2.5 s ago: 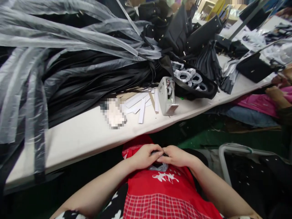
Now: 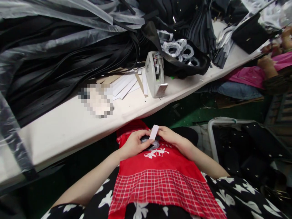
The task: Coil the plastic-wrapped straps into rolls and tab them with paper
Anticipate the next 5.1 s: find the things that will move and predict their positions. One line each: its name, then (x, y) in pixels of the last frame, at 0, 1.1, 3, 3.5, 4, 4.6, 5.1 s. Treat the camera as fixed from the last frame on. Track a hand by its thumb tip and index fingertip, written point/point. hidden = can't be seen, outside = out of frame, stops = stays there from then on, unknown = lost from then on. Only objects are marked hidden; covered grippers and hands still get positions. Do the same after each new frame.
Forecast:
plastic-wrapped black strap: (150, 144) (150, 150) hidden (145, 136) (147, 138) (155, 141) (155, 142)
white and brown paper strip: (154, 133) (155, 151) hidden (151, 135) (156, 138) (160, 142) (161, 143)
pink thread snips: (156, 61) (156, 61) (156, 61) (153, 56) (175, 52) (174, 128) (169, 140)
left hand: (153, 141)/(153, 138) (155, 154)/(156, 146) unknown
right hand: (154, 127)/(152, 132) (156, 149)/(157, 148) (168, 69)/(166, 73) (156, 60)/(154, 57) (178, 60)/(177, 65) (177, 134)/(171, 130) (171, 142)/(167, 141)

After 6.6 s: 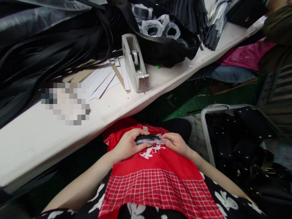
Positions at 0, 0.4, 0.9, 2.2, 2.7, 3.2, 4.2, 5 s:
plastic-wrapped black strap: (147, 139) (143, 141) (142, 141) (141, 139) (138, 140) (137, 141) (135, 145) (140, 143)
white and brown paper strip: (152, 141) (149, 143) (147, 142) (149, 140) (146, 140) (145, 139) (142, 137) (146, 141)
pink thread snips: (159, 137) (156, 138) (155, 137) (170, 120) (137, 38) outside (133, 44) (131, 43)
soft black bag: (163, 44) (163, 44) (163, 44) (163, 44) (163, 44) (156, 36) (168, 41) (168, 41)
left hand: (150, 145)/(149, 136) (147, 146)/(145, 136) (146, 145)/(144, 136) (146, 144)/(145, 135) (141, 147)/(142, 137) unknown
right hand: (161, 140)/(159, 143) (157, 141)/(154, 142) (156, 141)/(154, 142) (168, 121)/(166, 118) (137, 40)/(135, 39) (126, 7)/(127, 3) (135, 35)/(130, 33) (140, 130)/(139, 132)

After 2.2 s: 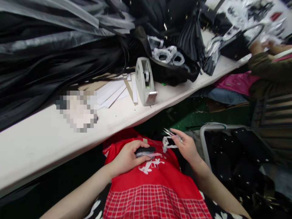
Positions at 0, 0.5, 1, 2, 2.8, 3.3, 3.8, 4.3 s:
plastic-wrapped black strap: (145, 153) (141, 153) (140, 155) (139, 158) (144, 157) (143, 156) (145, 158) (144, 159)
white and brown paper strip: (153, 155) (150, 155) (149, 154) (147, 151) (150, 155) (146, 145) (147, 145) (148, 151)
pink thread snips: (174, 136) (153, 65) (150, 39) (146, 66) stops
soft black bag: (172, 67) (172, 67) (165, 63) (175, 68) stops
right hand: (173, 137)/(170, 133) (153, 67)/(151, 65) (148, 44)/(148, 41) (150, 61)/(145, 59) (145, 143)/(143, 145) (148, 143)/(144, 145) (146, 149)/(146, 148) (147, 154)/(148, 153)

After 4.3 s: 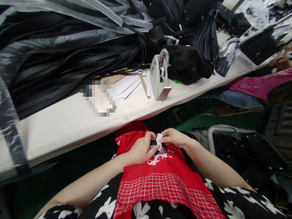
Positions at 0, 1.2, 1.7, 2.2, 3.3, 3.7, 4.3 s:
plastic-wrapped black strap: (156, 147) (155, 123) (156, 126) (158, 133) (150, 119) (148, 120) (155, 117)
white and brown paper strip: (159, 139) (158, 119) (160, 123) (161, 129) (149, 117) (147, 119) (154, 116)
left hand: (158, 146)/(156, 139) (161, 113)/(161, 115) (159, 117)/(158, 127) (161, 134)/(162, 135) (152, 114)/(151, 111) (150, 115)/(151, 115) (155, 112)/(155, 111)
right hand: (158, 142)/(159, 142) (163, 127)/(157, 114) (161, 119)/(158, 119) (160, 130)/(161, 127) (176, 93)/(173, 88) (165, 83)/(164, 88) (161, 116)/(159, 121)

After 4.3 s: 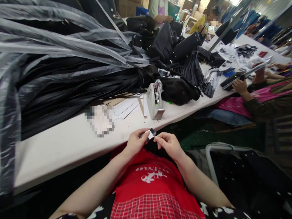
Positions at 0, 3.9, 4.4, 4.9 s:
plastic-wrapped black strap: (151, 136) (172, 75) stops
plastic-wrapped black strap: hidden (171, 148) (155, 150) (157, 142)
white and brown paper strip: (151, 135) (175, 76) stops
right hand: (155, 136)/(155, 141) (177, 141)/(175, 134) (175, 141)/(175, 145) (181, 140)/(180, 143)

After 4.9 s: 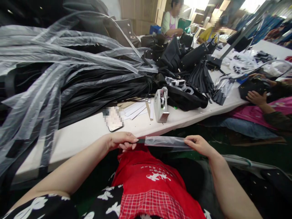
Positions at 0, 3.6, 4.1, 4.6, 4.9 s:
plastic-wrapped black strap: (160, 142) (165, 125) (164, 136) (164, 124) (163, 148)
right hand: (183, 142)/(183, 146) (171, 138)/(166, 138) (172, 140)/(168, 142) (170, 129)/(159, 127) (166, 144)/(167, 143)

